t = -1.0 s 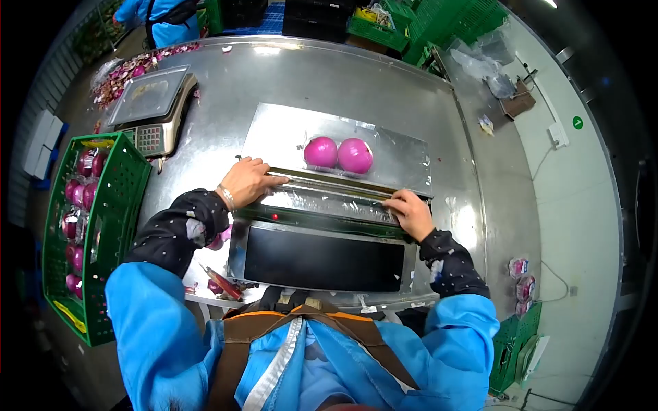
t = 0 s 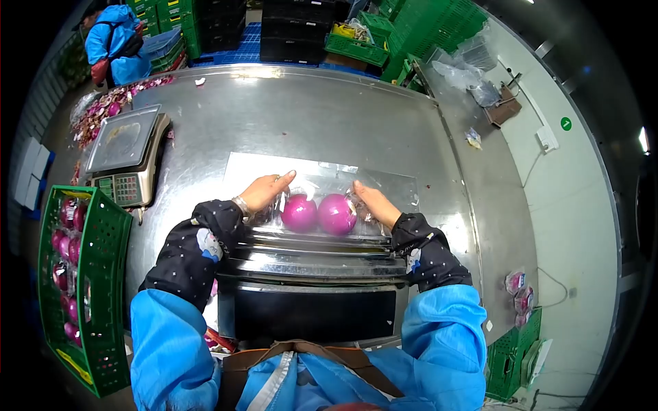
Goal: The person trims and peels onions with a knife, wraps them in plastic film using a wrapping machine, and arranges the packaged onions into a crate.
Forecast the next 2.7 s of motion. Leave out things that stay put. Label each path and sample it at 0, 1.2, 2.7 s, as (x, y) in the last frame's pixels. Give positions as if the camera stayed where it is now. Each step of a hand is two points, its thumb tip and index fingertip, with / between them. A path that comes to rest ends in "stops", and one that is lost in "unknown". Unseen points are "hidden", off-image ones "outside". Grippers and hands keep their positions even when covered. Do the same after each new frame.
pack of two red onions: (319, 214) (312, 341) (96, 396)
clear plastic wrapping film: (319, 206) (309, 325) (93, 374)
left hand: (292, 173)/(285, 192) (235, 308)/(233, 315) (95, 375)/(95, 361)
right hand: (355, 183)/(351, 195) (369, 321)/(368, 330) (115, 394)/(77, 370)

